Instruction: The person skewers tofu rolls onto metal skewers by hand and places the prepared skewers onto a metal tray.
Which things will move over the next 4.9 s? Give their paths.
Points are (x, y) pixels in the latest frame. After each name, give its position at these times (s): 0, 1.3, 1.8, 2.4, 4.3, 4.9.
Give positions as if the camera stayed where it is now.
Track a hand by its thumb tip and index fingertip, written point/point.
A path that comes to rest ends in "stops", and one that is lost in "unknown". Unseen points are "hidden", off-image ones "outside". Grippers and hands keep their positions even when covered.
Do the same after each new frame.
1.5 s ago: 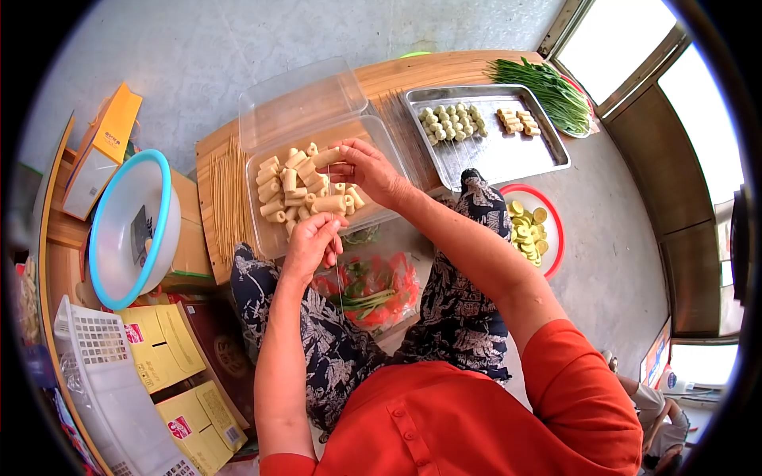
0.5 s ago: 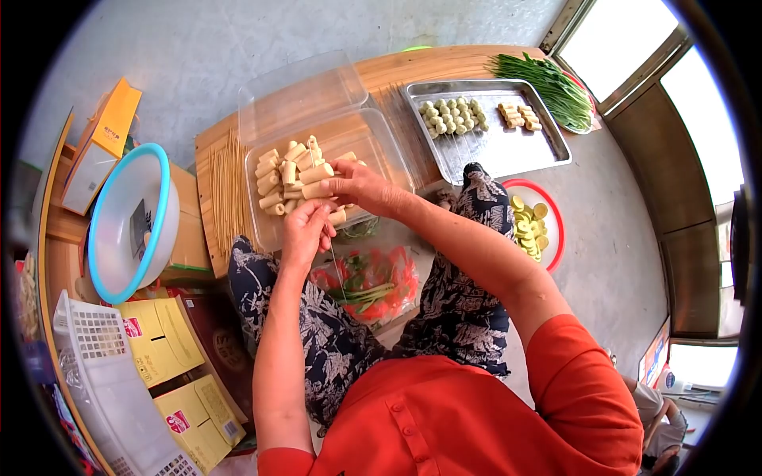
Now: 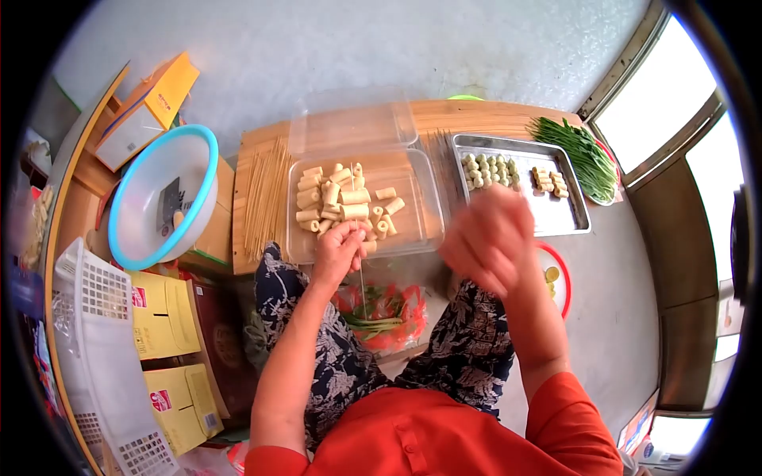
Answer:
thin metal skewer: (360, 252) (344, 252) (362, 260) (369, 257) (364, 260) (362, 259)
beige tofu roll: (355, 211) (338, 211) (366, 225) (371, 224) (365, 224) (363, 219)
beige tofu roll: (355, 196) (338, 195) (371, 211) (375, 210) (368, 209) (364, 205)
beige tofu roll: (394, 206) (397, 201) (389, 168) (381, 172) (370, 186) (367, 191)
left hand: (362, 232)/(369, 232) (346, 229)/(353, 230) (369, 246)/(377, 248) (376, 245)/(383, 245) (370, 243)/(378, 244) (367, 238)/(374, 239)
right hand: (503, 186)/(509, 238) (400, 204)/(395, 203) (395, 172)/(391, 167) (388, 174)/(381, 170) (384, 186)/(372, 183) (392, 175)/(379, 179)

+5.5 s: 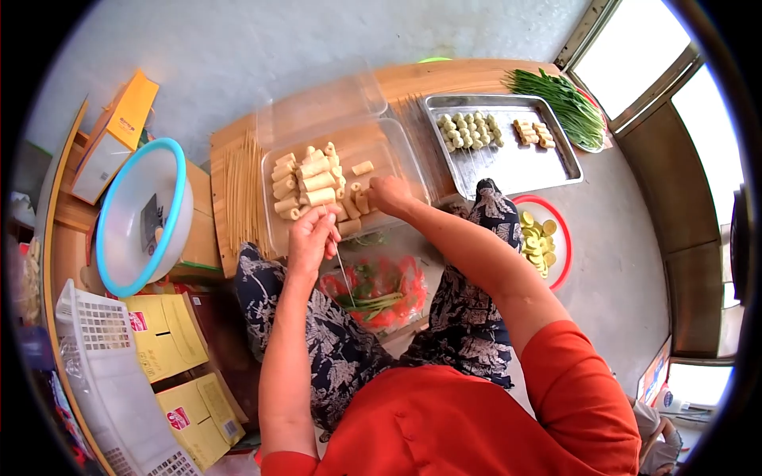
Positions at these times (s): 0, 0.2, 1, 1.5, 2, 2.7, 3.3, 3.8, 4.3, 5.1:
thin metal skewer: (332, 238) (334, 234) (344, 239) (348, 241) (347, 240) (347, 241) (347, 243) (347, 245) (329, 229) (398, 146)
beige tofu roll: (319, 196) (323, 197) (338, 201) (343, 204) (342, 204) (341, 204) (342, 204) (342, 204) (308, 191) (375, 106)
beige tofu roll: (318, 182) (321, 182) (338, 186) (344, 188) (344, 187) (342, 187) (343, 188) (344, 189) (304, 176) (370, 94)
beige tofu roll: (316, 168) (319, 168) (338, 171) (345, 173) (344, 173) (342, 173) (343, 174) (344, 176) (300, 164) (364, 84)
beige tofu roll: (371, 196) (371, 195) (354, 149) (343, 148) (341, 147) (340, 156) (343, 159) (340, 165) (293, 154) (357, 75)
left hand: (332, 214)/(340, 213) (333, 214)/(342, 214) (344, 219)/(354, 219) stops
right hand: (370, 193)/(374, 191) (370, 190)/(374, 188) (359, 145)/(357, 147) (354, 145)/(345, 139) (353, 145)/(344, 142) (352, 155)/(343, 150) (359, 152)/(354, 152) (357, 157)/(351, 158) (349, 199)/(347, 209) (418, 185)/(413, 188)

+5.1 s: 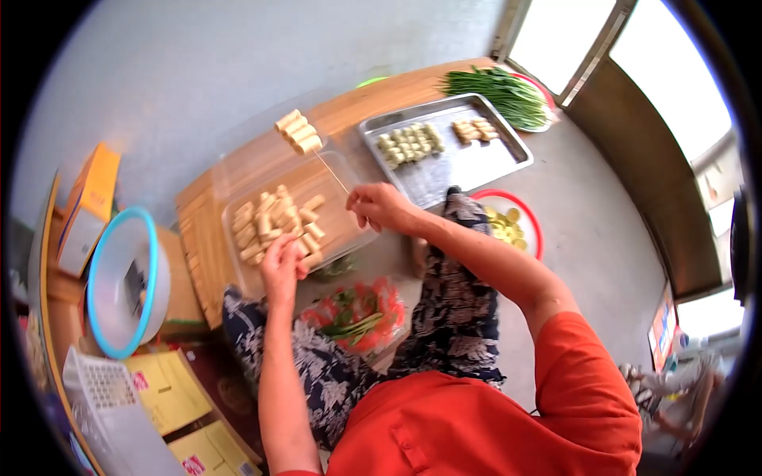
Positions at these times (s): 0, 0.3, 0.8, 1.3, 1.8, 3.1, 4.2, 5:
thin metal skewer: (335, 176) (434, 134) (496, 150) stops
thin metal skewer: hidden hidden hidden hidden hidden (323, 267) (273, 284) (307, 272)
beige tofu roll: (308, 144) (415, 104) (487, 136) stops
beige tofu roll: (302, 134) (411, 97) (484, 131) stops
beige tofu roll: (295, 126) (407, 90) (480, 124) stops
beige tofu roll: (288, 119) (401, 85) (477, 119) stops
beige tofu roll: (314, 202) (314, 202) (314, 202) (314, 202) (314, 202) (314, 202) (310, 200) (299, 192)
left hand: (292, 243)/(295, 237) (300, 248)/(303, 242) (312, 250)/(316, 247) (315, 247)/(319, 243) (293, 256)/(299, 251) (267, 249)/(276, 242) (255, 255)/(265, 251) (303, 250)/(315, 252)
right hand: (357, 208)/(354, 211) (441, 152)/(441, 156) (502, 163)/(501, 165) (490, 149)/(492, 146) (371, 188)/(373, 188) (347, 265)/(350, 267) (316, 206)/(316, 204) (307, 196)/(305, 186)

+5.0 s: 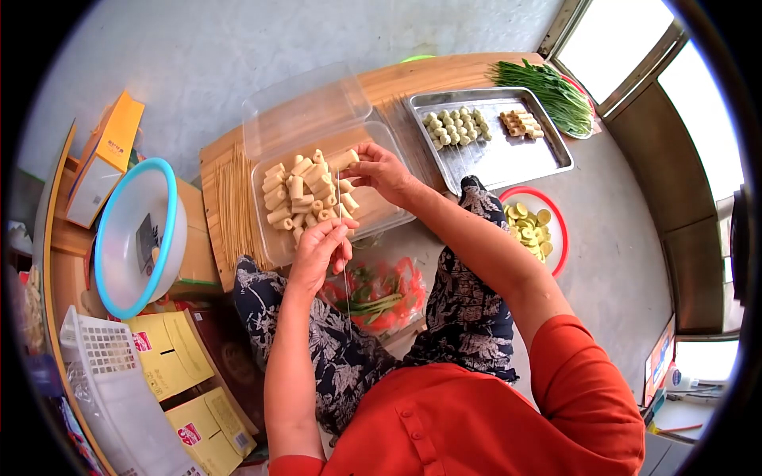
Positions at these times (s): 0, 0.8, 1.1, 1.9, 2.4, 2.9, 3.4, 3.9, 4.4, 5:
thin metal skewer: (343, 248) (345, 247) (345, 247) (341, 249) (339, 250) (325, 253) (326, 249) (333, 248) stops
beige tofu roll: (343, 159) (340, 161) (339, 163) (333, 173) (326, 195) (310, 211) (315, 211) (326, 212) (334, 213) (333, 213)
beige tofu roll: hidden hidden hidden hidden hidden (345, 184) (344, 184) (331, 158) stops
right hand: (352, 165)/(350, 154) (347, 167)/(343, 156) (346, 169)/(342, 157) (341, 179)/(338, 165) (335, 201)/(333, 188) (353, 174)/(355, 170) (340, 182)/(348, 179) (336, 157)/(329, 153) stops

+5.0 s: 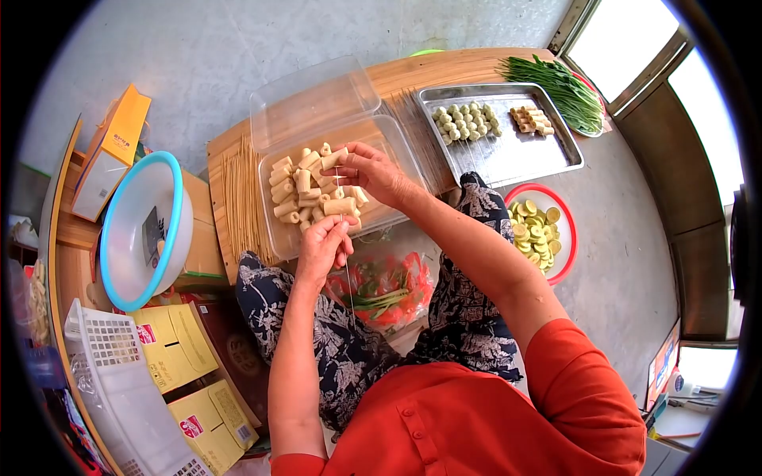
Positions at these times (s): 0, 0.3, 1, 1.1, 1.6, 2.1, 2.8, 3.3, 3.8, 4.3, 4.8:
beige tofu roll: (335, 157) (334, 159) (329, 172) (330, 172) (325, 189) (329, 191) stops
beige tofu roll: hidden hidden hidden hidden hidden (359, 197) (341, 156) (338, 159) (336, 161) (335, 167) (332, 177)
right hand: (345, 152)/(334, 152) (346, 152)/(335, 153) (343, 159)/(331, 163) (344, 160)/(333, 163) (340, 171)/(331, 174) (356, 193)/(363, 187) (346, 155)/(343, 154) (342, 165)/(339, 153) (343, 162)/(337, 152) (345, 161)/(337, 158) (343, 170)/(332, 165)

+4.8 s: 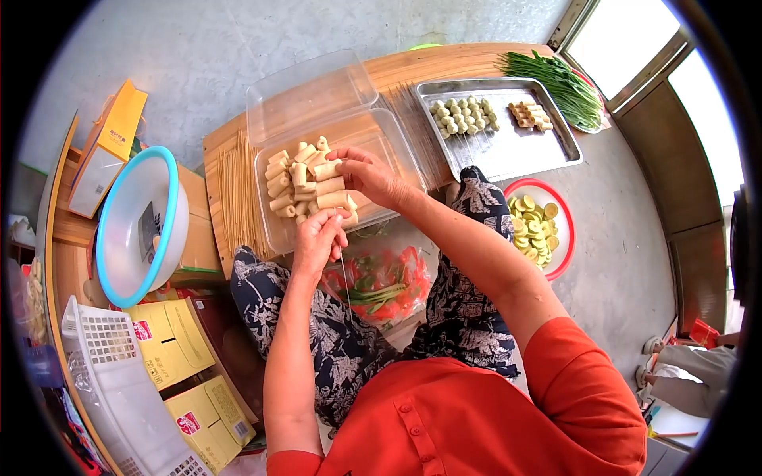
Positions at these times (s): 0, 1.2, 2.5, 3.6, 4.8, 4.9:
beige tofu roll: (327, 170) (328, 169) (335, 178) (346, 176) stops
beige tofu roll: hidden hidden (350, 147) (344, 144) (343, 155) (340, 160)
right hand: (339, 163)/(328, 158) (337, 165)/(327, 167) (352, 150)/(352, 142) (362, 135)/(355, 140) (356, 150)/(354, 152) (355, 152)/(352, 155)

